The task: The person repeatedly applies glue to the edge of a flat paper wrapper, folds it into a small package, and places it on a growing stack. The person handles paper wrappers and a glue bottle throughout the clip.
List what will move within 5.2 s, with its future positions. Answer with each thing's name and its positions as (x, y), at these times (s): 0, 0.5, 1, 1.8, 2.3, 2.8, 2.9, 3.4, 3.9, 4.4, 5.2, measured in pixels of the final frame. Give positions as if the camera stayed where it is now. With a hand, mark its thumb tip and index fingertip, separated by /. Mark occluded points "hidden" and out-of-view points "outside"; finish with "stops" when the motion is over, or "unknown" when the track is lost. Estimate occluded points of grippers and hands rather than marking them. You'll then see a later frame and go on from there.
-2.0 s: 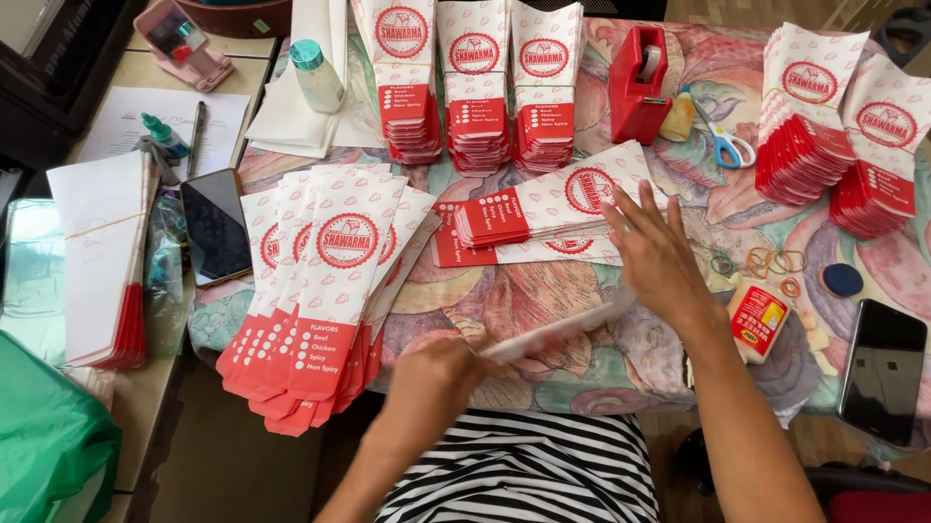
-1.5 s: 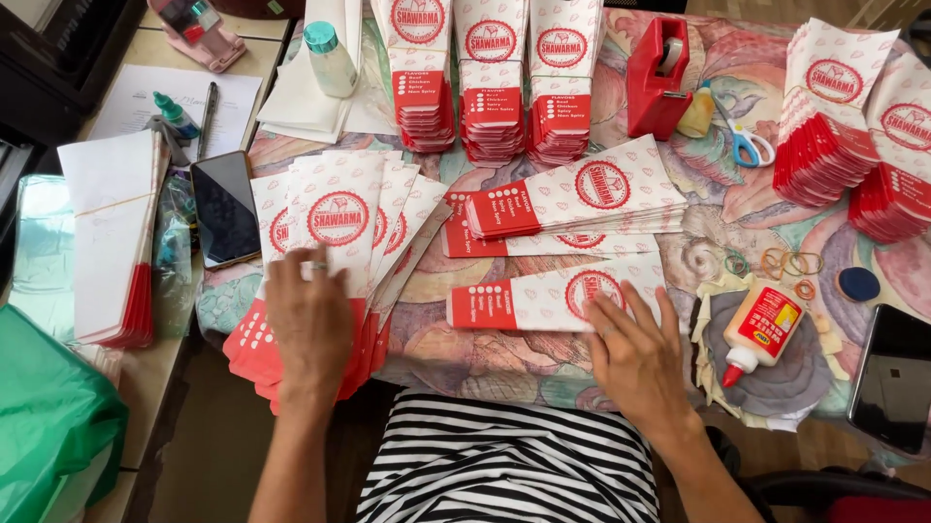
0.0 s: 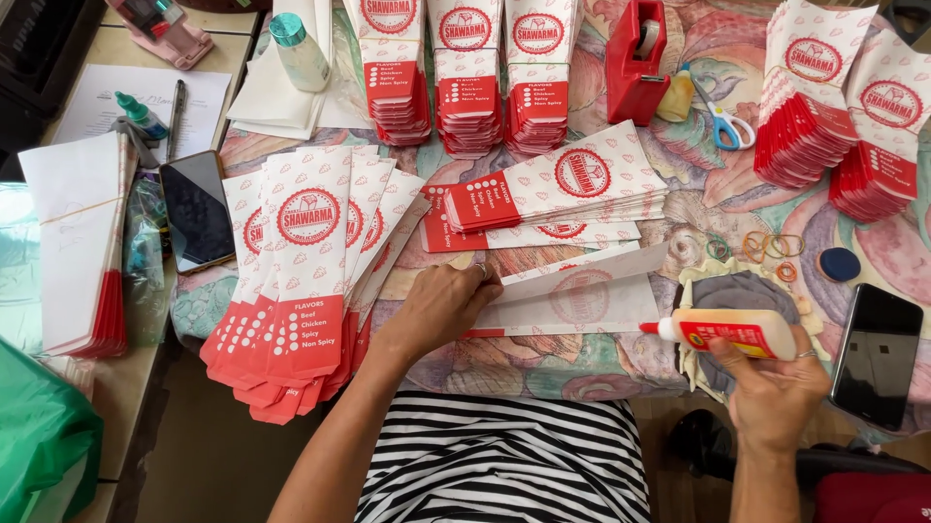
white glue bottle with red nozzle: (727, 333) (688, 333) (496, 327) (751, 319) stops
red and white shawarma wrapper: (567, 295) (559, 293) (553, 285) (530, 297) (524, 297) (523, 298) (519, 298) (520, 300) (517, 300) (530, 299) (531, 301)
left hand: (495, 288)/(482, 288) (494, 285)/(485, 289) (492, 280)/(488, 277) (461, 340)/(458, 328) (461, 353)/(453, 331) (456, 345)/(474, 334) (456, 342)/(479, 335) (496, 321)/(505, 291) (447, 327)/(426, 302) (449, 330)/(427, 296) (491, 349)/(493, 333)
right hand: (716, 339)/(751, 326) (680, 342)/(713, 324) (490, 344)/(513, 324) (650, 326)/(653, 318) (620, 333)/(606, 325) (589, 311)/(588, 311) (556, 311)/(549, 305) (538, 333)/(531, 263) (547, 329)/(545, 264) (541, 387)/(553, 293) (610, 337)/(603, 327)

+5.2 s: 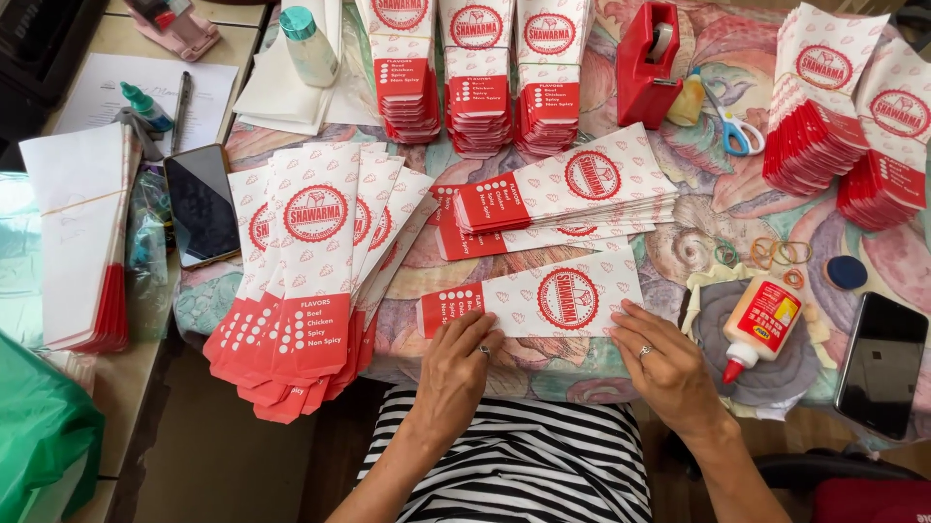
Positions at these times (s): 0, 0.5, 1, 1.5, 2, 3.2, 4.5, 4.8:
white glue bottle with red nozzle: (761, 324) (761, 324) (761, 324) (761, 324) (757, 319) (749, 339) (656, 315) (528, 325)
red and white shawarma wrapper: (538, 299) (535, 300) (528, 324) (564, 204) (563, 179) stops
red and white shawarma wrapper: (314, 256) (314, 256) (314, 256) (324, 263) (568, 303) (569, 284) (561, 284) (558, 280)
left hand: (496, 347)/(498, 331) (498, 345)/(506, 334) (483, 372)/(495, 359) (275, 300)/(268, 323) (517, 340)/(516, 317) (507, 325)/(486, 323) (491, 280)/(487, 285) (488, 281)/(486, 277)
right hand: (615, 337)/(609, 326) (598, 340)/(597, 315) (646, 312)/(658, 280) (600, 227)/(593, 215) (742, 322)/(794, 296) (749, 352)/(792, 332) (655, 326)/(680, 313) (521, 342)/(543, 322)

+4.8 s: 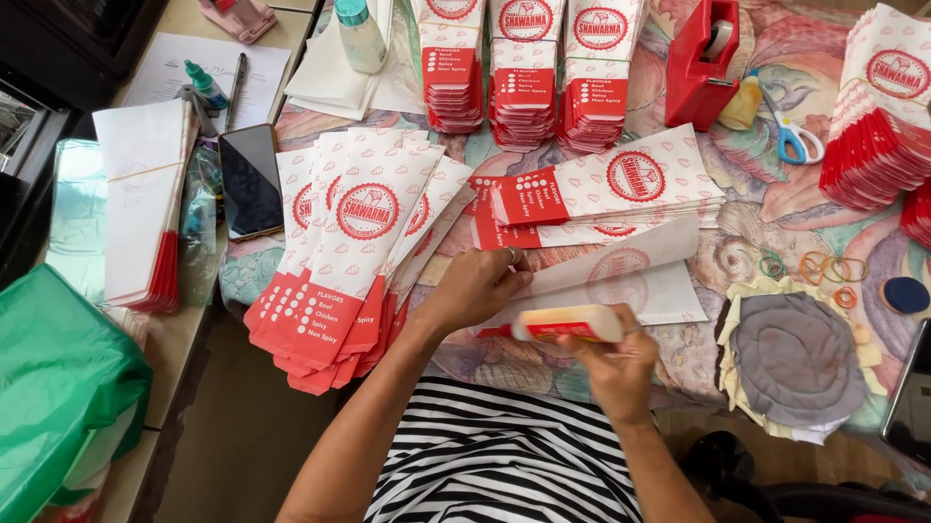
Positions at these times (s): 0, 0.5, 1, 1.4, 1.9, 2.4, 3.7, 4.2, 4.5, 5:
white glue bottle with red nozzle: (564, 325) (816, 331) (808, 339) (808, 339) (808, 339) (808, 339) (808, 339) (808, 339) (806, 340) (856, 351)
red and white shawarma wrapper: (596, 283) (587, 289) (571, 296) (570, 296) (567, 295) (563, 299) (608, 188) stops
red and white shawarma wrapper: (351, 253) (351, 253) (351, 253) (351, 253) (351, 253) (351, 253) (480, 346) (602, 303) stops
left hand: (525, 278)/(523, 275) (520, 317)/(514, 317) (517, 338)/(517, 327) (517, 333)/(527, 331) (546, 321)/(525, 330) (472, 341)/(470, 287) (370, 269)/(383, 253) (310, 258)/(303, 241) (368, 275)/(379, 246) (563, 344)/(551, 317)
right hand: (554, 342)/(578, 324) (835, 317)/(887, 330) (661, 339)/(654, 329) (657, 330)/(654, 330) (586, 330)/(599, 258) (591, 335)/(603, 259) (635, 222)/(624, 186) (643, 340)/(662, 315) (786, 330)/(875, 324) (864, 360)/(902, 343)

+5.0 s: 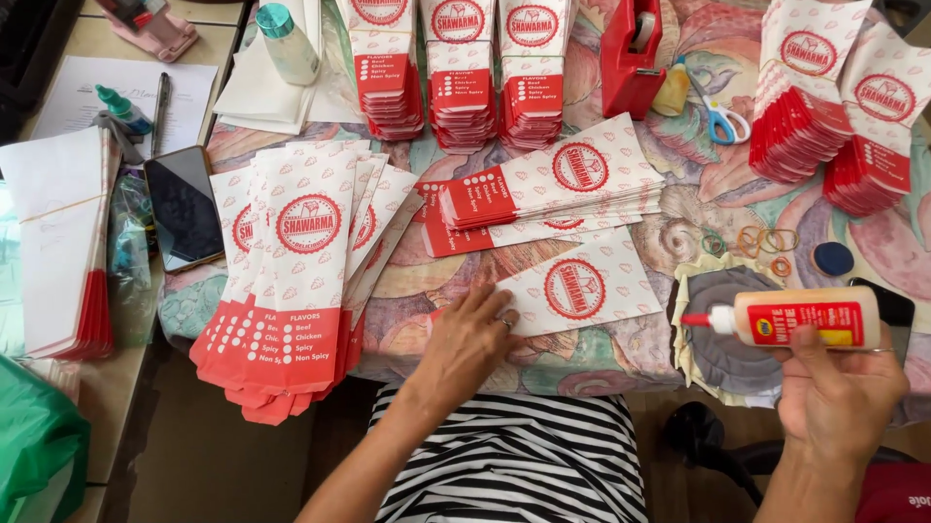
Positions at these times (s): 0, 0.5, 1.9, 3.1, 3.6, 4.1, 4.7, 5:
white glue bottle with red nozzle: (793, 318) (683, 329) (560, 321) (726, 303) stops
red and white shawarma wrapper: (553, 293) (546, 288) (535, 280) (529, 296) (527, 294) (530, 294) (540, 300) (551, 176)
red and white shawarma wrapper: (307, 266) (307, 266) (307, 266) (307, 266) (307, 266) (307, 266) (307, 266) (517, 336)
left hand: (526, 341)/(512, 315) (478, 298)/(476, 317) (489, 274)/(476, 283) (494, 333)/(499, 325) (463, 364)/(492, 333) (539, 333)/(516, 281) (544, 380)/(518, 311) (466, 359)/(490, 360)
right hand: (802, 325)/(833, 306) (675, 339)/(720, 325) (563, 332)/(591, 313) (610, 333)/(607, 328) (562, 318)/(567, 253) (558, 324)/(573, 254) (607, 290)/(593, 248) (606, 205)/(588, 168)

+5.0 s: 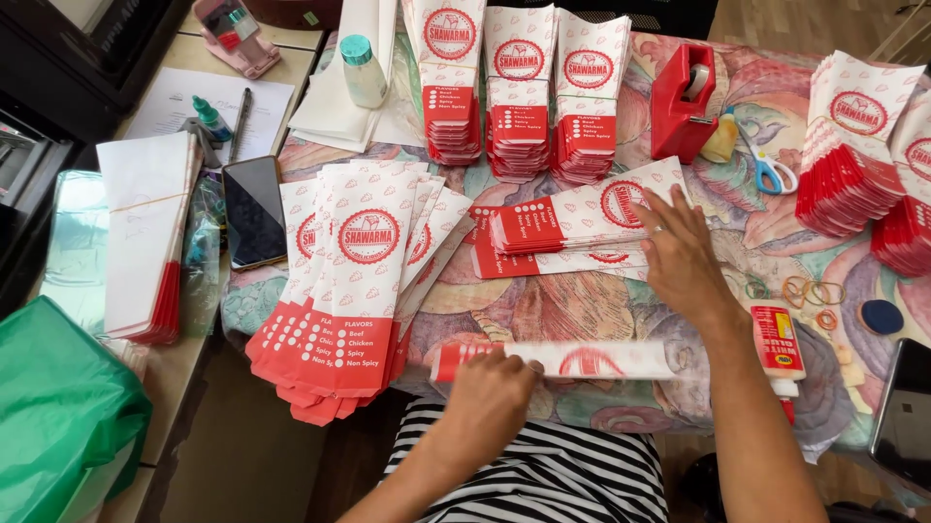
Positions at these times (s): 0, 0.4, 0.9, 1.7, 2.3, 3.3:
white glue bottle with red nozzle: (777, 349) (777, 349) (765, 346) (730, 361) (774, 361) (630, 327)
red and white shawarma wrapper: (556, 360) (588, 288) (595, 317) (592, 323) (594, 309) (575, 314)
left hand: (503, 378)/(526, 382) (319, 282)/(294, 250) (526, 342)/(542, 322) (537, 312)/(526, 318) (532, 298)/(522, 300) (533, 317)/(529, 311)
right hand: (649, 241)/(633, 205) (622, 306)/(609, 297) (775, 352)/(816, 333) (716, 371)/(740, 353) (771, 365)/(803, 350) (635, 333)/(668, 303)

